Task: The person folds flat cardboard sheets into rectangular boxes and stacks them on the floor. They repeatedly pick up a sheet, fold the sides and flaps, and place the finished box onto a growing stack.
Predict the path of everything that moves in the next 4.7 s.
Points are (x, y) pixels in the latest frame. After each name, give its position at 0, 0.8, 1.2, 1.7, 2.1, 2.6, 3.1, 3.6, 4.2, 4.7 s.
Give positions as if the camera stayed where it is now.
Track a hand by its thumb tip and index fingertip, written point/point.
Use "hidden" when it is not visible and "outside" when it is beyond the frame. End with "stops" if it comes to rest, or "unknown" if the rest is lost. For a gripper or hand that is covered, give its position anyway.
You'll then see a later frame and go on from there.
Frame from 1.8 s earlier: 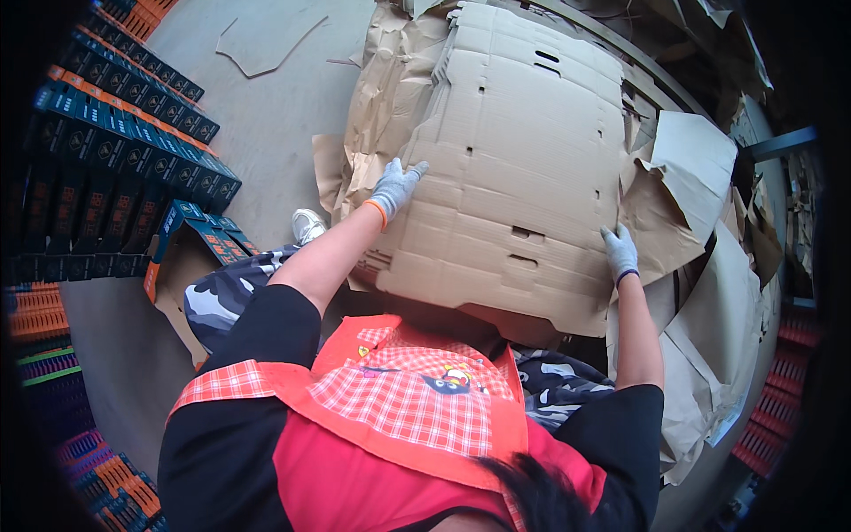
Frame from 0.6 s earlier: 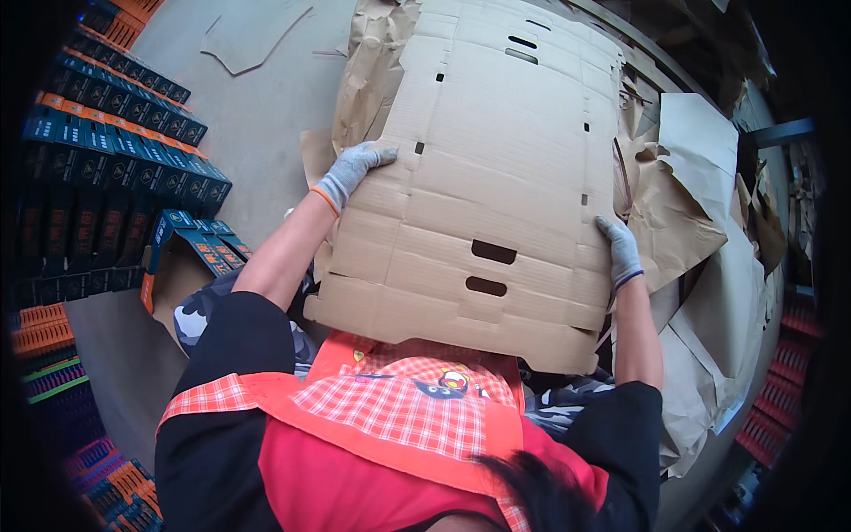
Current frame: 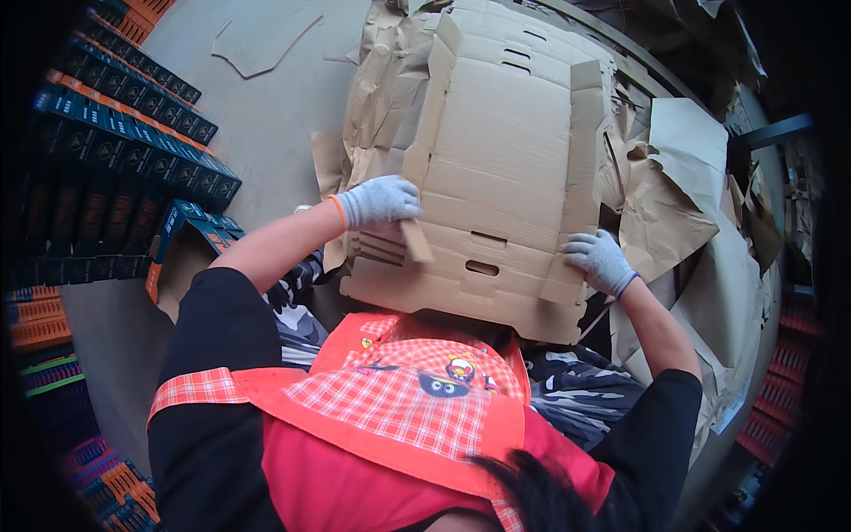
teal and orange cardboard box blank: (499, 166) (497, 166) (532, 160) (381, 217) (378, 184) (372, 194) (377, 244) (460, 150) (530, 157) (514, 138)
left hand: (402, 220)/(419, 211) (414, 226)/(410, 194) (429, 228)/(434, 207) (497, 328)/(499, 271) (524, 245)/(492, 159) (524, 275)/(494, 190) (424, 156)/(415, 105) (440, 314)/(450, 246) (567, 325)/(535, 205) (567, 346)/(569, 244)
right hand: (577, 266)/(567, 254) (540, 253)/(560, 212) (618, 234)/(617, 180) (529, 114)/(548, 77) (589, 157)/(600, 163) (523, 137)/(549, 150) (467, 208)/(459, 136) (529, 226)/(525, 225) (550, 260)/(581, 245) (486, 217)/(489, 212)

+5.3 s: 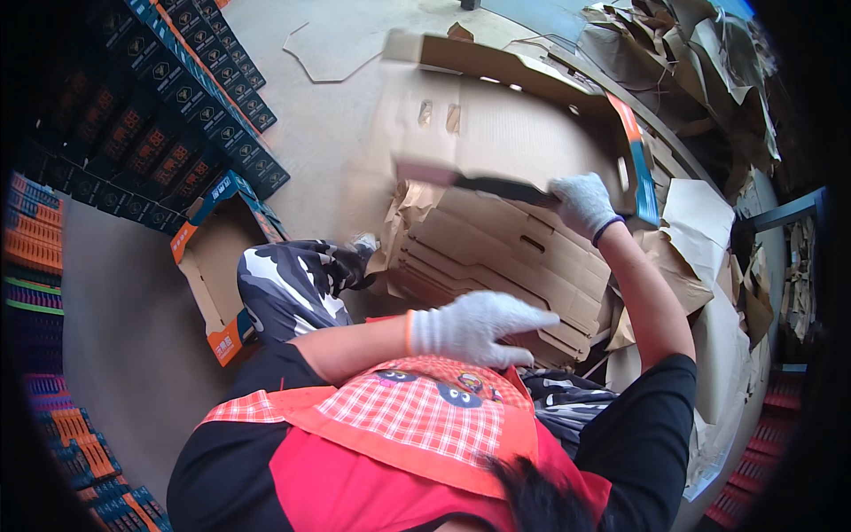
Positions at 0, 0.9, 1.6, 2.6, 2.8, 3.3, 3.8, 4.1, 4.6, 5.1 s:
teal and orange cardboard box blank: (512, 133) (535, 265) (537, 228) (483, 219) (479, 217) (463, 205) (461, 255) (514, 184) (600, 225) (568, 208)
left hand: (515, 345)/(541, 310) (427, 344)/(460, 309) (464, 230)/(457, 210) (564, 288)/(570, 209) (570, 289)/(572, 214) (579, 302)/(575, 227) (568, 197)/(561, 144) (425, 327)/(427, 240) (580, 341)/(617, 270) (587, 354)/(585, 244)
right hand: (558, 202)/(560, 199) (557, 353)/(568, 327) (580, 281)/(589, 261) (616, 231)/(640, 209) (629, 227)/(640, 222) (620, 216)/(633, 225) (540, 232)/(548, 192) (611, 206)/(606, 184) (650, 253)/(648, 246) (576, 262)/(586, 262)

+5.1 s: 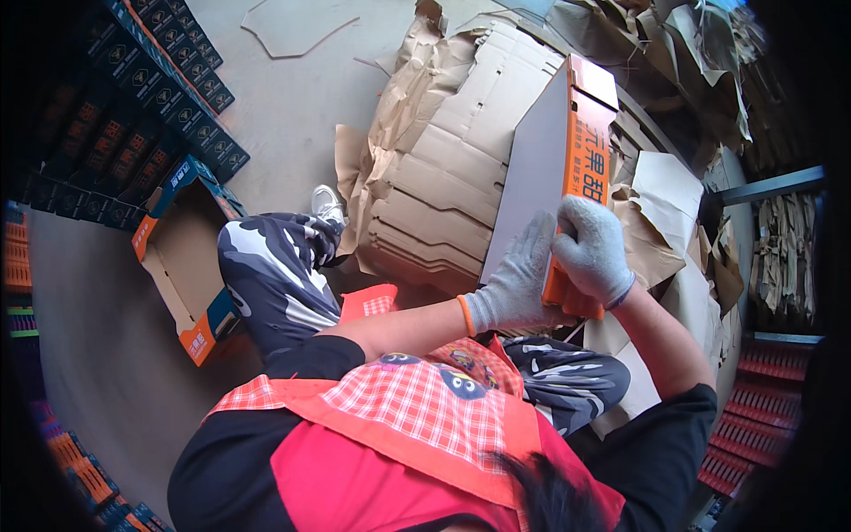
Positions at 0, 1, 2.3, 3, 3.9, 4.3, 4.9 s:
teal and orange cardboard box blank: (558, 180) (453, 150) (154, 264) (184, 226) (170, 229) stops
teal and orange cardboard box blank: (479, 140) (479, 140) (479, 140) (479, 140) (479, 140) (520, 133) (516, 168)
left hand: (570, 323)/(564, 215) (332, 214)/(327, 180) (243, 357)/(227, 347) (264, 296)/(253, 289) (407, 144)/(390, 104) (428, 141)/(395, 129) (420, 137)/(404, 139)
right hand: (556, 233)/(566, 232) (442, 244)/(452, 192) (250, 306)/(206, 271) (255, 262)/(217, 246) (508, 203)/(524, 188) (557, 211)/(570, 223) (569, 221)/(589, 226)

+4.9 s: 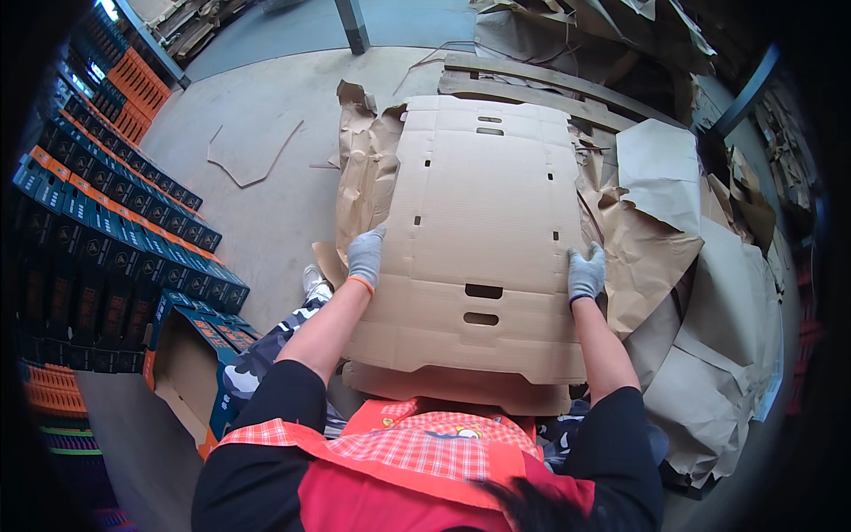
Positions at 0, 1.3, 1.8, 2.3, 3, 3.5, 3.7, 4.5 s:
teal and orange cardboard box blank: (485, 226) (476, 295) (470, 265) (503, 252) (387, 300) (393, 287) (386, 296) (537, 271)
left hand: (386, 229)/(376, 233) (431, 328)/(416, 320) (419, 325)/(406, 300) (438, 326)/(447, 319) (509, 335)/(483, 246) (522, 344)/(496, 266) (494, 318)/(455, 206) (483, 466)/(527, 392)
right hand: (568, 251)/(592, 245) (559, 329)/(557, 319) (524, 333)/(532, 298) (586, 293)/(585, 235) (524, 262)/(555, 214) (521, 221)/(533, 224) (472, 287)/(477, 248) (535, 286)/(531, 292)

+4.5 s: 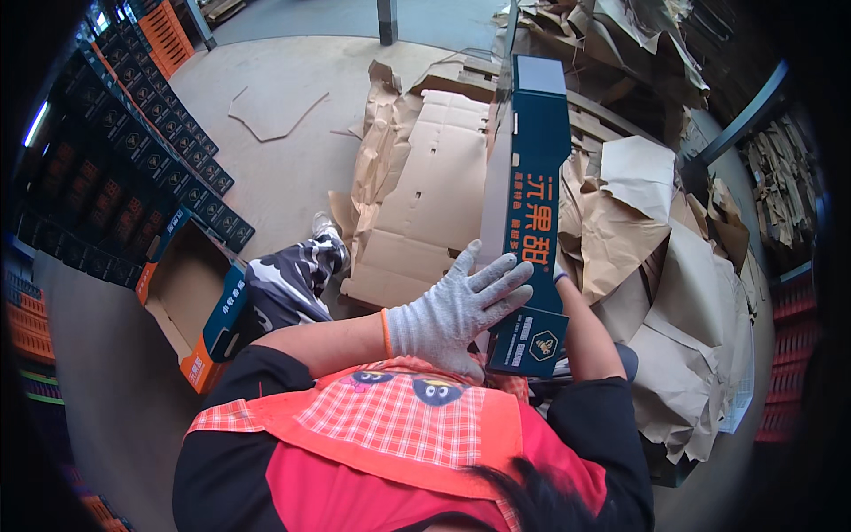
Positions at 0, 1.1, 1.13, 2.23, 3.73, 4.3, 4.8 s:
teal and orange cardboard box blank: (525, 213) (514, 191) (514, 191) (465, 224) (479, 213) (432, 225) (438, 211)
left hand: (477, 369)/(519, 285) (576, 316)/(556, 234) (578, 318)/(563, 238) (381, 270)/(411, 259) (413, 242)/(403, 242) (477, 324)/(477, 310) (523, 264)/(510, 203)
right hand: (519, 252)/(515, 258) (537, 245)/(534, 230) (526, 243)/(518, 226) (531, 317)/(517, 301) (529, 254)/(530, 234) (501, 208)/(494, 169) (560, 195)/(568, 185)

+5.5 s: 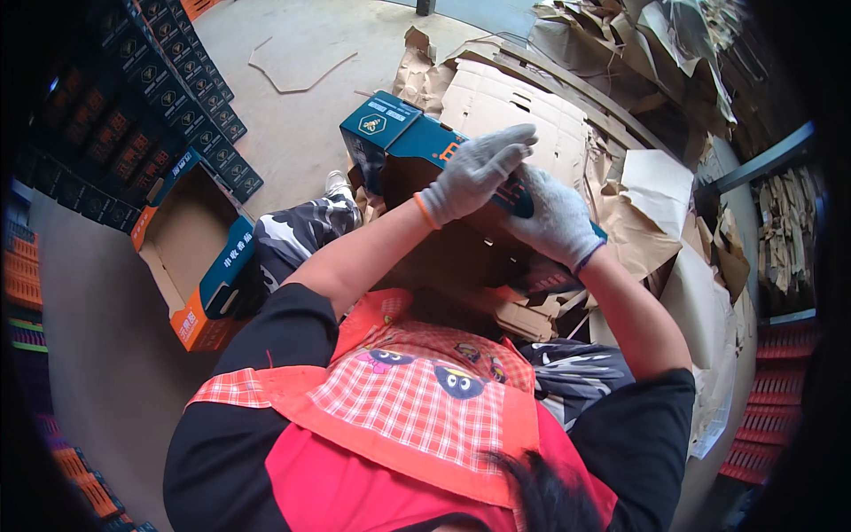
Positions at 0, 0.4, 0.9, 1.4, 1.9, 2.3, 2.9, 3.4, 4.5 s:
teal and orange cardboard box blank: (459, 213) (484, 175) (559, 187) (547, 188) (444, 183) (359, 123) (178, 235) stops
teal and orange cardboard box blank: hidden hidden (506, 162) (506, 162) (506, 162) (506, 162) (506, 162) (506, 162) (501, 179)
left hand: (521, 171)/(522, 137) (424, 300)/(433, 206) (575, 312)/(601, 235) (572, 322)/(572, 241) (344, 245)/(329, 207) (270, 289)/(235, 262) (277, 313)/(264, 300) (429, 209)/(422, 177) (476, 222)/(461, 192)
right hand: (516, 205)/(521, 169) (548, 215)/(542, 216) (592, 246)/(603, 223) (518, 219)/(516, 210) (441, 269)/(452, 218) (401, 200)/(400, 142) (221, 292)/(189, 253) (480, 201)/(491, 186) (497, 240)/(526, 217)

